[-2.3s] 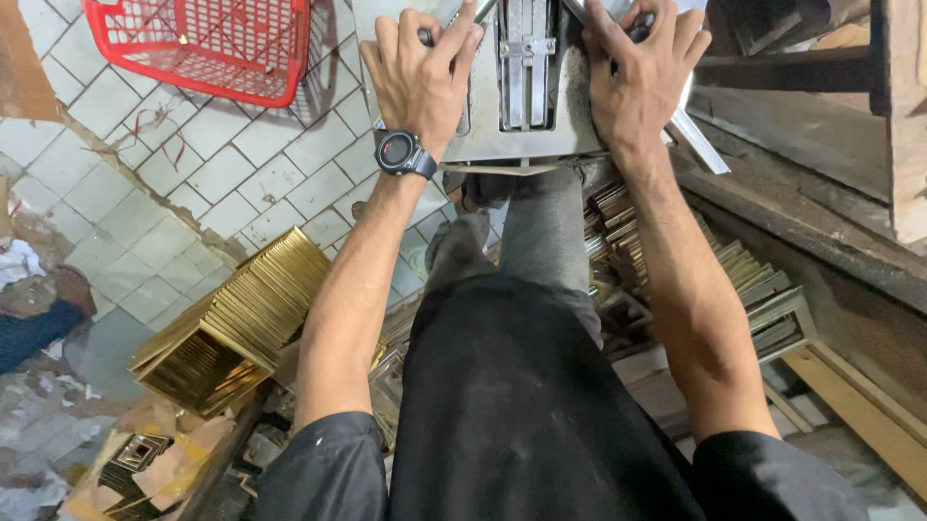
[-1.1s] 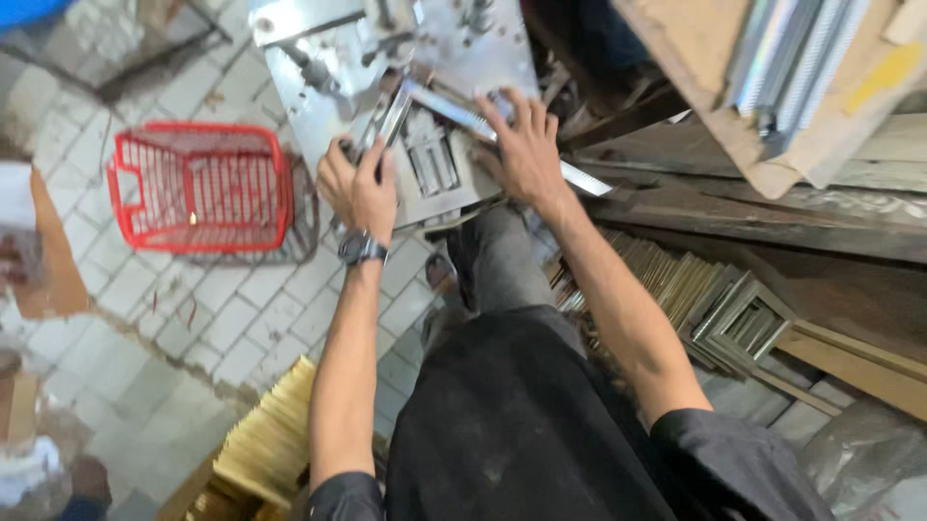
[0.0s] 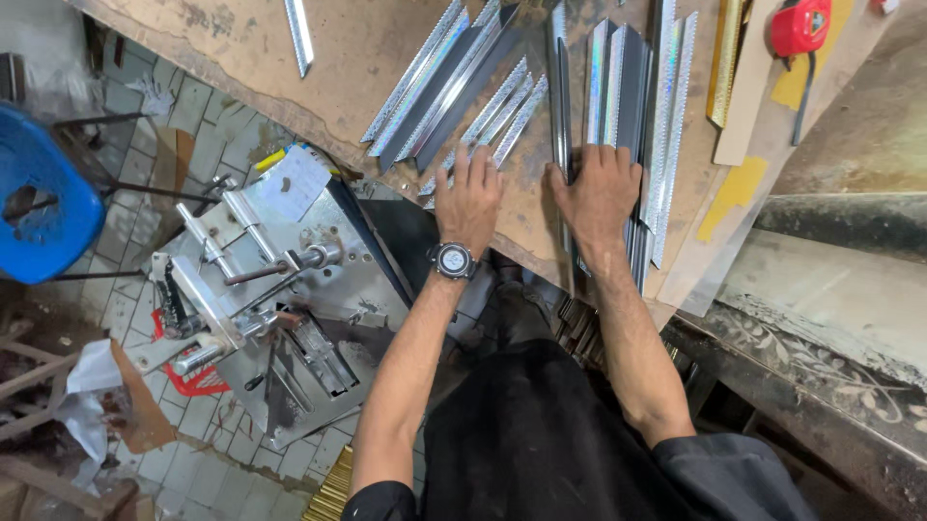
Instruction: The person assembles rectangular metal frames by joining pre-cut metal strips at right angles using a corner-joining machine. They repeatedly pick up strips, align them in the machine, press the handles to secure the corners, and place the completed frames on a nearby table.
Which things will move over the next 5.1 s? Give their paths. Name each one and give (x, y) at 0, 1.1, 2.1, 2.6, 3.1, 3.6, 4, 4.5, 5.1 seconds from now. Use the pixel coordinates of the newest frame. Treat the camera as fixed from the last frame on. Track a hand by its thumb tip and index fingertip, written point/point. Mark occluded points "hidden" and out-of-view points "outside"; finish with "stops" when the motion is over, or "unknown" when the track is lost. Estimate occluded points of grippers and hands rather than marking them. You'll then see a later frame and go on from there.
long silver frame strip: (559, 130) hidden hidden hidden hidden (694, 80) (694, 80) (691, 146) (457, 360)
short silver frame strip: (485, 123) (273, 368) (282, 361) (281, 356) (286, 353) (305, 519) outside outside outside
long silver frame strip: (597, 101) (385, 329) (399, 325) (404, 322) (400, 323) (358, 456) (372, 445) (377, 457) (385, 495)
left hand: (498, 173)/(486, 155) (282, 379)/(267, 370) (294, 376)/(281, 368) (293, 365)/(278, 357) (296, 362)/(284, 355) (361, 462)/(356, 446) (364, 444)/(359, 430) (363, 447)/(357, 432) (348, 506)/(345, 517)
right hand: (550, 172)/(578, 160) (356, 333)/(336, 328) (365, 333)/(346, 327) (371, 319)/(355, 307) (360, 319)/(345, 303) (405, 465)/(397, 433) (625, 219)/(668, 194) (673, 203)/(663, 215) (436, 336)/(438, 309)

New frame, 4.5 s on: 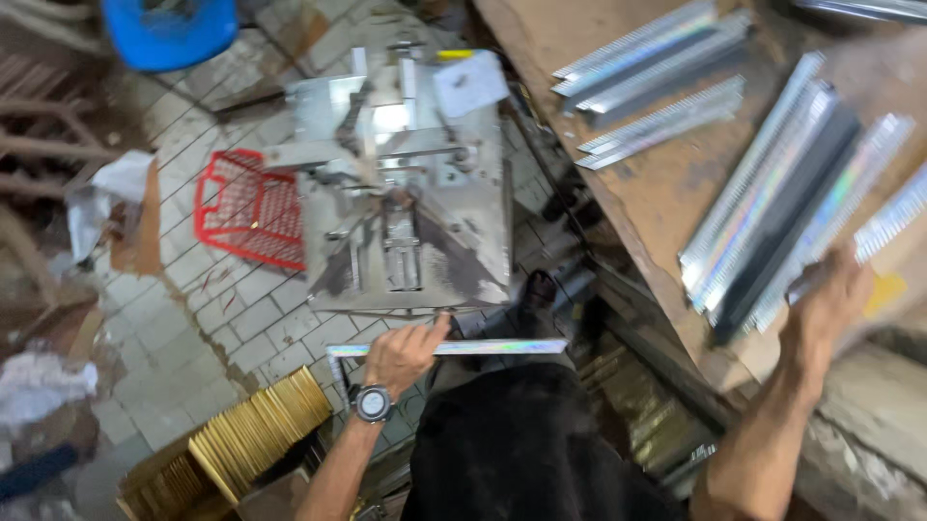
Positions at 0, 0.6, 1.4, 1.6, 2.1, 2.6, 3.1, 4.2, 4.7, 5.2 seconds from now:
long silver frame strip: (891, 217) (542, 314) (484, 329) (487, 334) (493, 347) (476, 357) (459, 368) (460, 362) (442, 362) (481, 326)
short silver frame strip: (340, 379) (310, 429) (334, 399) (337, 394) (338, 395) (337, 399) (340, 389) (334, 387) (342, 376) (348, 375)
long silver frame strip: (449, 347) (423, 395) (357, 270) (354, 272) (356, 278) (353, 278) (344, 282) (358, 271) (346, 271) (349, 277)
left hand: (440, 332)/(446, 314) (396, 378)/(386, 387) (359, 288)/(362, 264) (360, 283)/(360, 262) (363, 285)/(363, 263) (361, 284)/(361, 263) (362, 275)/(363, 254) (389, 250)/(385, 233) (388, 238)/(387, 219) (389, 237)/(386, 218)
right hand: (856, 254)/(834, 263) (566, 268)/(582, 246) (500, 281)/(476, 260) (497, 280)/(478, 263) (495, 280)/(485, 265) (487, 284)/(478, 268) (472, 268)/(459, 252) (458, 249)/(453, 233) (454, 235)/(455, 220) (454, 231)/(454, 215)

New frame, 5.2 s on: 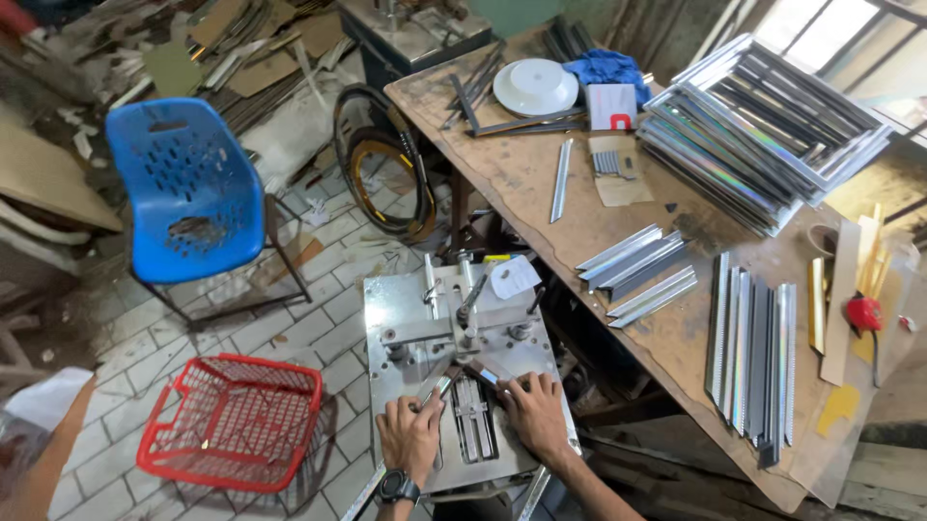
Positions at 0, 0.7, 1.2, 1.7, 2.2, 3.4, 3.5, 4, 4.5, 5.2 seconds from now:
short silver frame strip: (510, 395) (502, 403) outside outside outside outside outside outside outside (601, 357)
long silver frame strip: (536, 489) outside (436, 502) (418, 514) (423, 482) (425, 472) (422, 472) (419, 477) (475, 472) (767, 377)
short silver frame strip: outside outside outside (552, 488) (545, 433) (532, 428) (530, 431) (529, 436) (568, 470) (854, 494)
long silver frame strip: (398, 449) (401, 441) outside outside outside outside outside outside outside (655, 471)
left hand: (439, 404)/(438, 385) outside outside (512, 431)/(500, 422) (454, 461)/(451, 439) (462, 444)/(461, 427) (461, 440)/(460, 423) (461, 445)/(458, 420) (439, 513)/(400, 512) (556, 422)/(550, 406)
right hand: (503, 391)/(503, 377) (503, 407)/(505, 386) outside/(493, 498) outside (543, 441)/(539, 427) (535, 438)/(522, 419) (533, 438)/(521, 420) (527, 434)/(520, 415) (562, 506)/(572, 469) (716, 509)/(702, 474)

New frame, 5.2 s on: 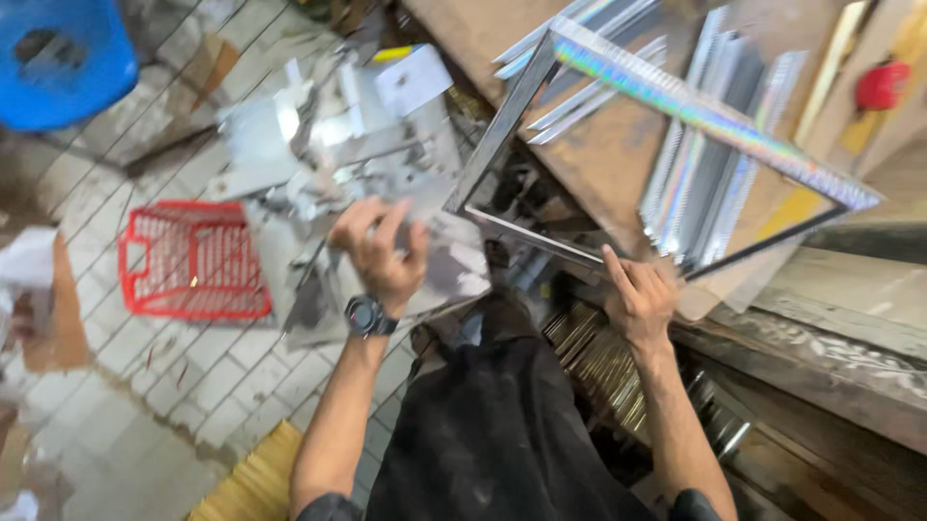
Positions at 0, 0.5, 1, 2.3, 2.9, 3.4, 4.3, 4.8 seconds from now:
short silver frame strip: hidden (631, 30) (631, 30) (529, 154) (383, 249) (347, 239) (356, 229) (347, 233)
long silver frame strip: hidden (735, 10) (735, 10) (735, 10) (699, 77) (468, 248) (470, 235) (476, 240)
left hand: (423, 220)/(406, 205) (443, 236)/(418, 216) (443, 238)/(421, 217) (479, 217)/(471, 183) (379, 297)/(373, 271) (364, 254)/(355, 235) (370, 240)/(361, 226) (368, 245)/(361, 231)
right hand: (618, 273)/(604, 244) outside outside (627, 70)/(651, 50) (702, 148)/(714, 109) (462, 248)/(455, 232) (447, 223)/(434, 208) (449, 222)/(432, 206)

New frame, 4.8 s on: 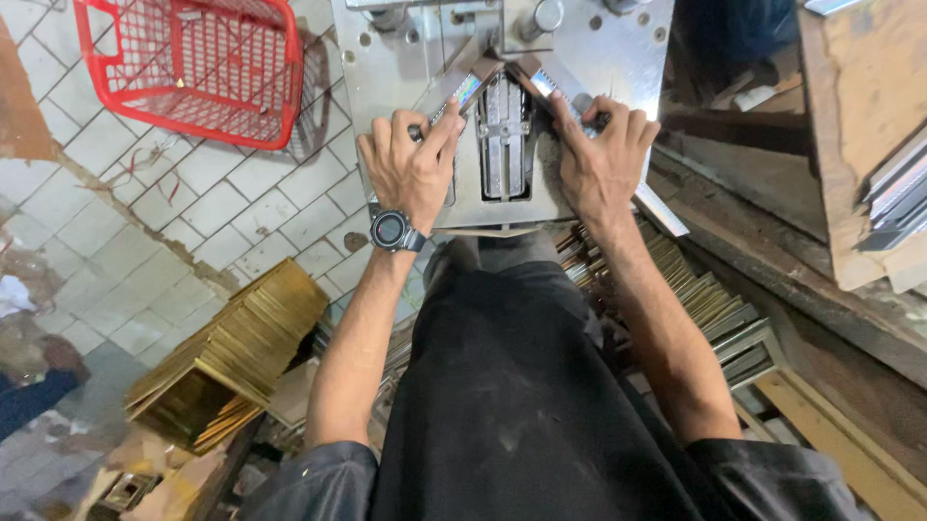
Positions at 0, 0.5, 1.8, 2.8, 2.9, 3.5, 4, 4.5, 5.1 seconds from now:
long silver frame strip: (605, 152) (607, 149) outside stops
short silver frame strip: hidden hidden outside (434, 104) (441, 85) (457, 82) (455, 90) (456, 62) (461, 75)
long silver frame strip: hidden hidden outside (612, 171) (610, 157) (621, 144) (612, 140) (613, 123) (613, 143)
left hand: (462, 119)/(461, 96) (459, 121)/(457, 97) outside (423, 137)/(418, 109) (439, 113)/(435, 83) (456, 115)/(452, 86) (458, 116)/(457, 89) (457, 100)/(455, 72) (458, 108)/(456, 81)
right hand: (571, 112)/(563, 83) (557, 111)/(572, 75) outside (597, 185)/(602, 155) (595, 164)/(594, 136) (571, 106)/(563, 69) (563, 106)/(568, 87) (558, 93)/(593, 76) (557, 98)/(581, 82)

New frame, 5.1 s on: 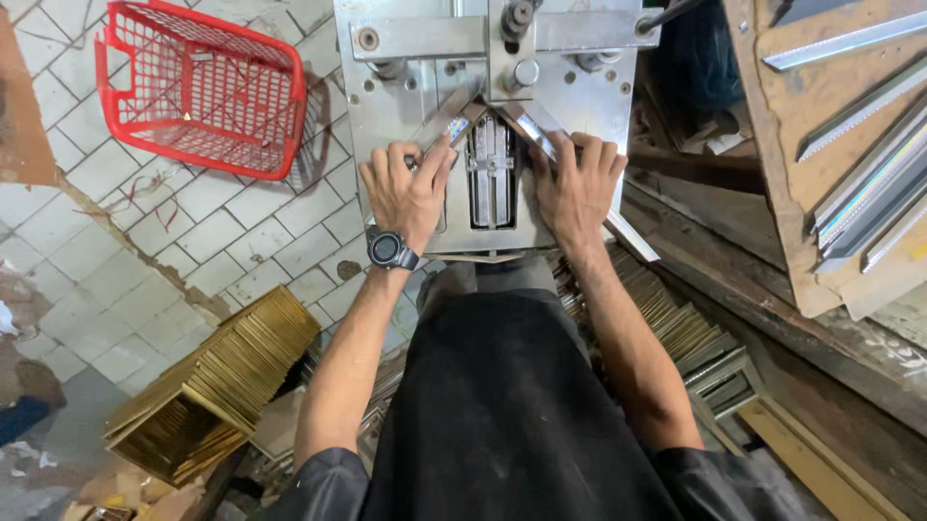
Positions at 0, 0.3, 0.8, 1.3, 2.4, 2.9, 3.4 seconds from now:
long silver frame strip: (865, 116) (865, 116) (865, 116) (865, 116) (865, 116) (865, 116) outside
short silver frame strip: (452, 133) (450, 146) (443, 152) (416, 288) (506, 270) (463, 373) (489, 373)
long silver frame strip: (584, 185) (586, 197) (567, 195) (531, 268) (641, 308) (523, 281) (554, 279)
left hand: (448, 155)/(447, 134) (452, 162)/(451, 141) (439, 189)/(424, 156) (442, 250)/(449, 231) (520, 322)/(532, 338) (514, 279)/(501, 265) (528, 276)/(528, 264)
right hand: (535, 147)/(554, 134) (541, 157)/(560, 141) (569, 223)/(616, 177) (597, 302)/(615, 281) (731, 286)/(746, 273) outside (882, 49)/outside

